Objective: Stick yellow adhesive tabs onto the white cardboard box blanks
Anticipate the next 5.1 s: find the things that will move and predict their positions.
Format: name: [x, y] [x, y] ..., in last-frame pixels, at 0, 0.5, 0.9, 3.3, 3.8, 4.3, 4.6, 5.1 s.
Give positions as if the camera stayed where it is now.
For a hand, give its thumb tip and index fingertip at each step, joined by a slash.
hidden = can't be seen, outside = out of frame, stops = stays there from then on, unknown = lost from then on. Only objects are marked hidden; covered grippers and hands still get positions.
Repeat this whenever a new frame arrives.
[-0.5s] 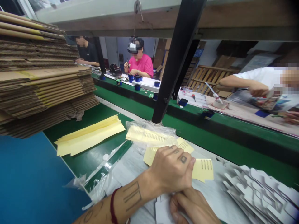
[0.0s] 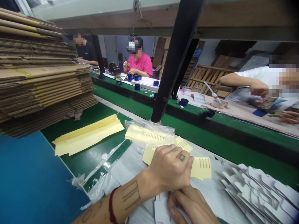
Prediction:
yellow adhesive tab sheet: [192, 167] [192, 167] [191, 165] [192, 163] [191, 165] [199, 179] [203, 191] [201, 191]
white cardboard box blank: hidden [163, 210] [172, 207] outside stops
white cardboard box blank: hidden hidden hidden [195, 200] [199, 205] [204, 211] stops
left hand: [191, 157]/[187, 163] [191, 156]/[187, 164] [191, 156]/[187, 163] [189, 154]/[191, 162] [190, 156]/[191, 163] [195, 166]/[196, 174] [202, 178]/[199, 184] [199, 182]/[196, 188]

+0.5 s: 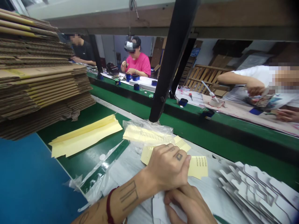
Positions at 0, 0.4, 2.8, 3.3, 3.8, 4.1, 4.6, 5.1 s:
yellow adhesive tab sheet: [189, 166] [189, 164] [189, 162] [188, 164] [196, 177] [200, 189] [198, 189] [186, 163]
white cardboard box blank: [162, 209] [171, 206] [294, 211] stops
white cardboard box blank: hidden hidden [191, 198] [196, 204] [201, 209] stops
left hand: [188, 155]/[184, 163] [188, 155]/[184, 162] [186, 153]/[188, 161] [187, 155]/[189, 162] [192, 165]/[193, 173] [199, 177]/[196, 183] [196, 180]/[193, 186] [185, 156]/[182, 163]
right hand: [174, 205]/[165, 202] [184, 192]/[177, 187] unknown

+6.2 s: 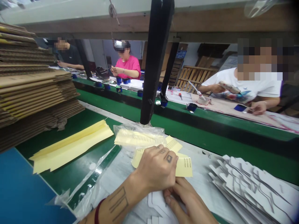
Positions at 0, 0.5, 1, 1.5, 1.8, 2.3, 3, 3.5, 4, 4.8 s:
yellow adhesive tab sheet: [177, 166] [176, 166] [175, 161] [175, 161] [177, 159] [178, 161] [189, 187] stops
white cardboard box blank: [161, 210] [160, 211] [166, 208] [175, 206] [185, 206] outside [290, 205] stops
left hand: [175, 156]/[172, 164] [175, 156]/[172, 163] [174, 153]/[172, 159] [173, 151]/[173, 157] [173, 151]/[176, 156] [175, 153]/[178, 158] [184, 174]/[185, 181] [185, 178]/[187, 184] [183, 178]/[184, 183] [184, 178]/[184, 183]
right hand: [168, 195]/[165, 199] [170, 196]/[165, 200] [172, 195]/[165, 177] [182, 210]/[176, 182] [189, 210]/[187, 194] outside [204, 186]/[197, 181] [199, 189]/[193, 184] [204, 190]/[196, 185] [206, 191]/[196, 186]

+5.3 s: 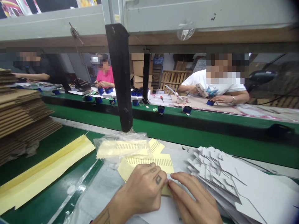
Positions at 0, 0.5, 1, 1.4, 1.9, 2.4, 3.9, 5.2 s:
yellow adhesive tab sheet: [164, 189] [163, 190] [164, 191] [155, 166] [147, 160] stops
white cardboard box blank: [162, 214] [162, 214] [162, 214] [162, 214] [150, 218] [149, 222] [148, 223] [156, 218]
left hand: [161, 180]/[162, 185] [160, 179]/[160, 184] [160, 179]/[161, 184] [149, 162]/[151, 168] [140, 152]/[143, 157] stops
right hand: [181, 187]/[171, 186] [175, 186]/[168, 180] [180, 190]/[167, 185] [172, 196]/[171, 201] [149, 199]/[148, 210] [148, 202]/[147, 213] [149, 205]/[144, 212] [155, 200]/[151, 189]

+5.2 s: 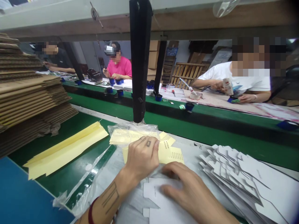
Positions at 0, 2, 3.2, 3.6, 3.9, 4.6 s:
yellow adhesive tab sheet: [159, 151] [162, 153] [152, 156] stops
white cardboard box blank: [166, 202] outside hidden hidden hidden hidden
stack of white cardboard box blanks: [250, 185] [250, 185] [276, 206] [278, 206] [273, 206] [277, 200]
left hand: [156, 142]/[158, 147] [163, 147]/[166, 150] unknown

